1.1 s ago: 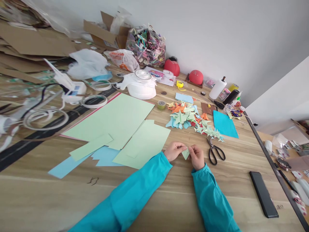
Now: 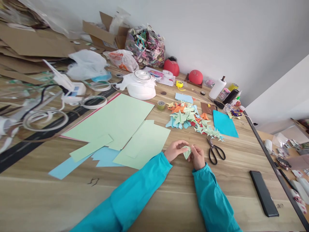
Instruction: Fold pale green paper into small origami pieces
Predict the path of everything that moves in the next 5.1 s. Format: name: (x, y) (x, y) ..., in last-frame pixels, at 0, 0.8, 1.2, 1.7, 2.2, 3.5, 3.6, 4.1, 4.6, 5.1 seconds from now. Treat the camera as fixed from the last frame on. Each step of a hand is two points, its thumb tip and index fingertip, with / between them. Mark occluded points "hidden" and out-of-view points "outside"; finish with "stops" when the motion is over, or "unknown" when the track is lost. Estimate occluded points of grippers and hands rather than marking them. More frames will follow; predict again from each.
small pale green folded paper: (186, 153) (184, 149) (186, 148) (186, 148) (187, 148) (187, 145) (187, 145) (189, 146) (190, 147) (187, 148)
left hand: (190, 149)/(189, 146) (186, 142)/(186, 143) (187, 144)/(189, 144) (185, 147)/(187, 146) (183, 147)/(189, 145) (184, 146)/(184, 143) (185, 146)/(185, 143) (187, 147)/(185, 145) (189, 147)/(186, 147) (189, 149)/(189, 145)
right hand: (191, 146)/(189, 153) (187, 149)/(187, 146) (188, 147)/(189, 144) (190, 147)/(191, 148) (190, 149)/(189, 144) (194, 147)/(191, 146) (193, 147)/(192, 146) (193, 146)/(191, 146) stops

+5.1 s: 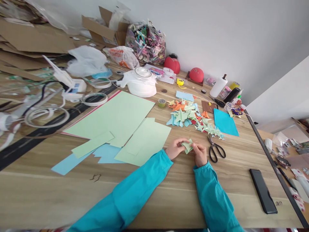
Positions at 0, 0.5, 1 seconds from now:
right hand: (193, 144)/(190, 146) (188, 148)/(188, 143) (189, 146)/(190, 146)

